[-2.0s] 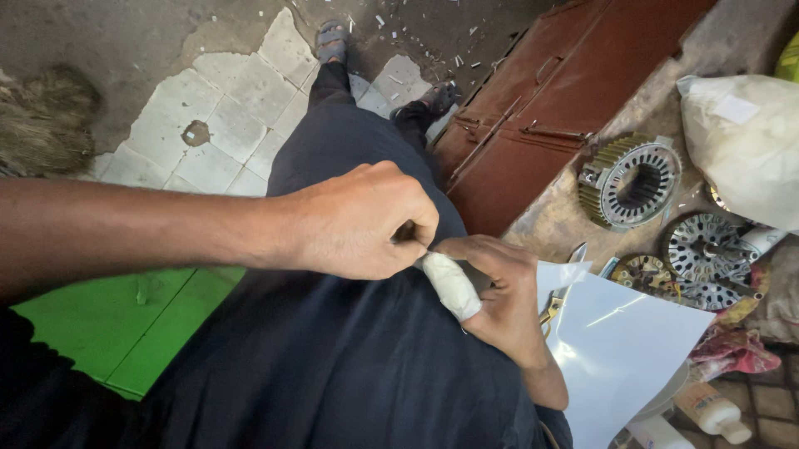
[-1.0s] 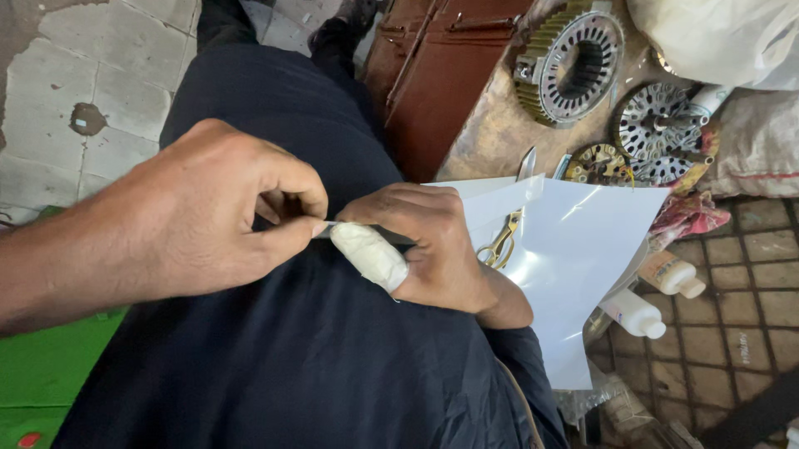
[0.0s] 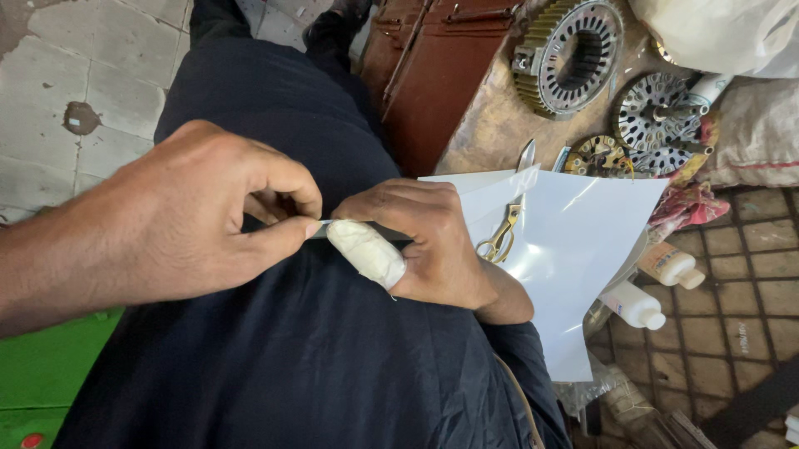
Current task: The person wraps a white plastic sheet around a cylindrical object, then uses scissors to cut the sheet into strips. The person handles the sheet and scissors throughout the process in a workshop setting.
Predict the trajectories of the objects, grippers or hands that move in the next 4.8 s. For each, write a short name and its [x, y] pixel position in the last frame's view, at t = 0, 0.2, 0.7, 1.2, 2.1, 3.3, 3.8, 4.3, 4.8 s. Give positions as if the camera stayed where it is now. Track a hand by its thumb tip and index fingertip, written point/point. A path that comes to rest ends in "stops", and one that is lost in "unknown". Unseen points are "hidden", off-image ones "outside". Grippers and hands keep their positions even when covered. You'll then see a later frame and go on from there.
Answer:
long white plastic strip: [477, 200] [480, 204] [479, 202] [480, 203] [343, 167] [467, 15] [489, 59] outside outside
left hand: [305, 231]/[308, 224] [306, 228]/[308, 226] [317, 227]/[316, 223] [305, 227]/[307, 224] [199, 151]/[207, 116] [424, 34]/outside [479, 81]/[516, 24] [465, 69]/[487, 53] [457, 92]/[471, 70]
right hand: [335, 248]/[337, 218] [334, 250]/[338, 218] [335, 250]/[341, 216] [338, 248]/[342, 218] [467, 207]/[476, 182] [500, 60]/outside [505, 94]/[540, 52] [486, 97]/[522, 67] [474, 110]/[508, 82]

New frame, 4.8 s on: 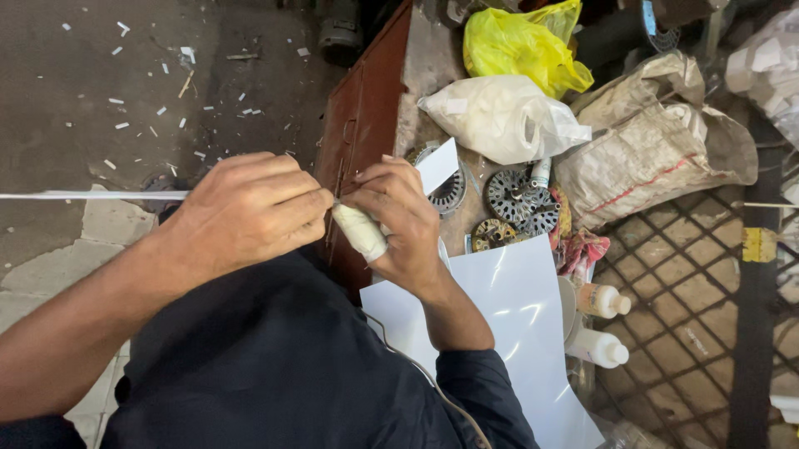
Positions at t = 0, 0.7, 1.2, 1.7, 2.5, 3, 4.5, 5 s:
long white plastic strip: [181, 196] [247, 172] [282, 205] [291, 172] [280, 141] [188, 192] [323, 225] [364, 118]
left hand: [321, 211]/[321, 198] [106, 160]/[99, 150] [214, 239]/[209, 173] [246, 182]/[258, 170] [334, 212]/[337, 200] [328, 219]/[331, 206] [248, 218]/[250, 156] [349, 212]/[366, 155]
right hand: [338, 218]/[346, 199] [380, 225]/[387, 200] [336, 230]/[324, 210] [343, 196]/[379, 167] [349, 224]/[359, 200] [353, 231]/[355, 206] [393, 217]/[400, 189] [334, 195]/[356, 144]

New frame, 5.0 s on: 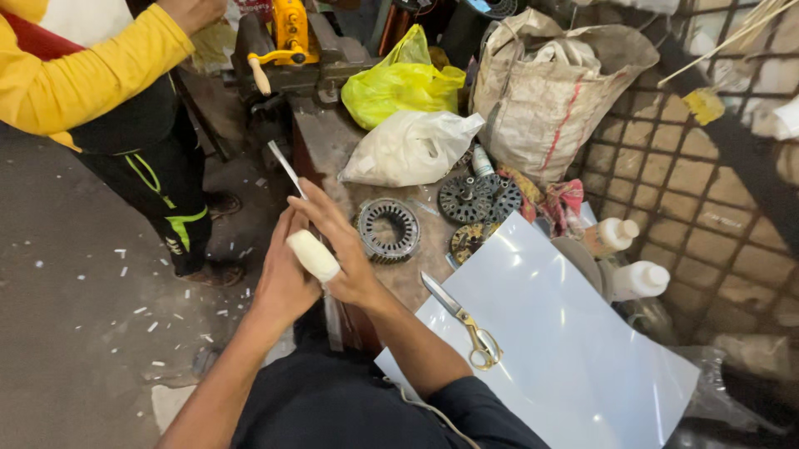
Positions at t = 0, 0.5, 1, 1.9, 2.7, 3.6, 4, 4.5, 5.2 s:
long white plastic strip: [292, 177] [260, 220] [238, 239] [228, 242] [253, 225] [391, 185] [435, 173] [542, 236] [501, 260]
slotted metal stator ring: [388, 229] [388, 229] [388, 229] [388, 229] [388, 229] [388, 229] [388, 229] [388, 229] [403, 193]
left hand: [319, 253]/[308, 203] [268, 231]/[271, 219] [268, 256]/[269, 247] [254, 264]/[250, 262] [263, 252]/[258, 247] [306, 300]/[311, 291] [307, 279]/[317, 273] [341, 260]/[349, 260] [371, 251]/[392, 223]
right hand: [295, 244]/[295, 198] [307, 282]/[288, 255] [299, 289]/[288, 269] [298, 282]/[293, 261] [294, 305]/[281, 273] [372, 285]/[369, 279] [390, 284]/[396, 247] [455, 292]/[460, 280] [388, 278]/[398, 267]

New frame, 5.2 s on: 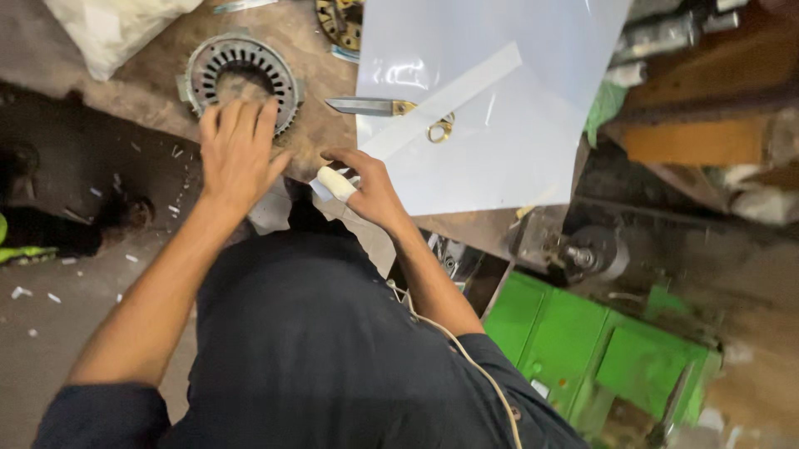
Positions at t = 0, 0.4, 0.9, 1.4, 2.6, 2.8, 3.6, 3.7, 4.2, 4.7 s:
long white plastic strip: [422, 117] [411, 172] stops
slotted metal stator ring: [242, 85] [235, 96] [185, 87] [210, 116] [365, 83] [368, 81] [349, 85] [343, 85] [316, 86] [294, 71]
small white plastic piece: hidden hidden hidden hidden hidden hidden [305, 106] [290, 107] [278, 179] [297, 202]
left hand: [285, 155]/[275, 111] [251, 122]/[207, 57] [236, 143]/[210, 108] [175, 116]/[165, 73] [316, 122]/[299, 96] [314, 121]/[297, 95] [302, 103]/[296, 97] [281, 109]/[275, 100] [269, 188]/[268, 186] [304, 222]/[303, 220]
right hand: [325, 177]/[326, 153] [335, 171]/[332, 152] [271, 146]/[258, 116] [274, 142]/[257, 53] [307, 90]/[329, 19] [311, 85]/[334, 20] [303, 87]/[326, 23] [303, 88]/[328, 25] [290, 89]/[313, 49] [335, 218]/[316, 198]

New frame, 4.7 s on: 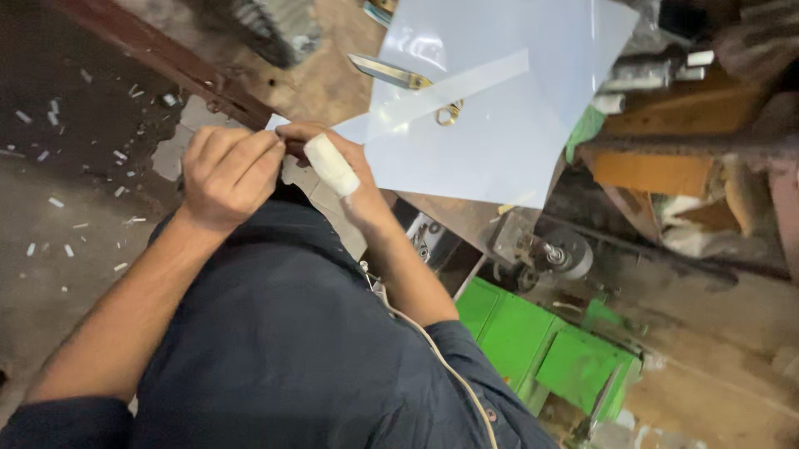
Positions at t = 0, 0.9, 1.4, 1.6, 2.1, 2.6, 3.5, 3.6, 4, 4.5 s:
long white plastic strip: [424, 100] [438, 77] [463, 38] [446, 36] [407, 48] [409, 52] [420, 82] [423, 75] [415, 56] [402, 59]
gold-handled scissors: [415, 82] [439, 56] [439, 70] [424, 70] [454, 107] [468, 152] [388, 141] [384, 139] [364, 134] [335, 153]
small white plastic piece: [276, 123] [323, 133] [358, 66] [359, 73] [316, 86] [320, 88] [307, 90] [307, 83] [299, 67] [300, 59]
left hand: [281, 147]/[283, 142] [330, 133]/[327, 123] [362, 58]/[360, 46] [361, 67]/[360, 53] [321, 84]/[318, 74] [328, 86]/[324, 78] [312, 84]/[305, 68] [309, 81]/[296, 59] [302, 68]/[288, 43] [302, 56]/[296, 34]
right hand: [317, 151]/[294, 128] [456, 116]/[456, 86] [434, 131]/[426, 107] [415, 132]/[408, 111] [436, 157]/[444, 140] [428, 182]/[439, 178] [357, 185]/[352, 186] [351, 186]/[349, 185] [348, 180]/[346, 194] [334, 197]/[334, 206]

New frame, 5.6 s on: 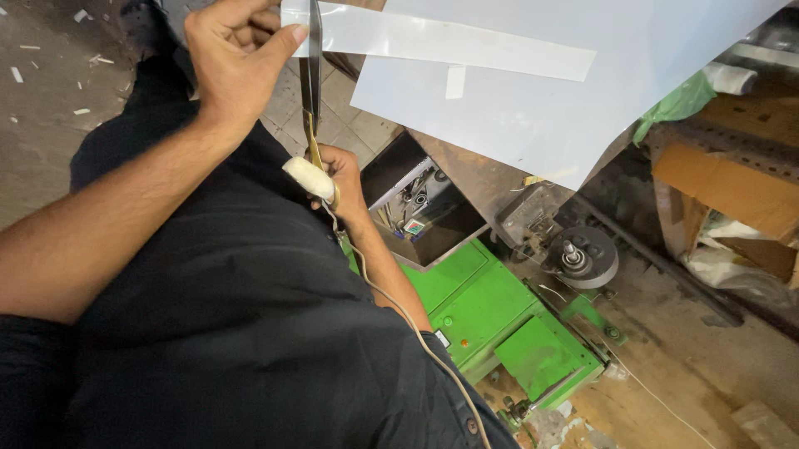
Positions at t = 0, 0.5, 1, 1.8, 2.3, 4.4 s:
long white plastic strip: [437, 41] [441, 38] [435, 70] [438, 70] [439, 55] [433, 91]
gold-handled scissors: [311, 118] [306, 119] [341, 157] [330, 160] [310, 171] [322, 157]
small white plastic piece: [296, 31] [294, 32] [287, 22] [290, 60] [283, 37] hidden
left hand: [295, 29]/outside [297, 31]/[293, 19] [269, 10]/[269, 8] [289, 62]/[280, 27] [282, 42]/[274, 3] [293, 25]/[287, 44]
right hand: [298, 168]/[301, 170] [292, 168]/[300, 173] [333, 195]/[327, 209] [315, 201]/[314, 215] [305, 219]/[304, 222] [303, 195]/[297, 202]

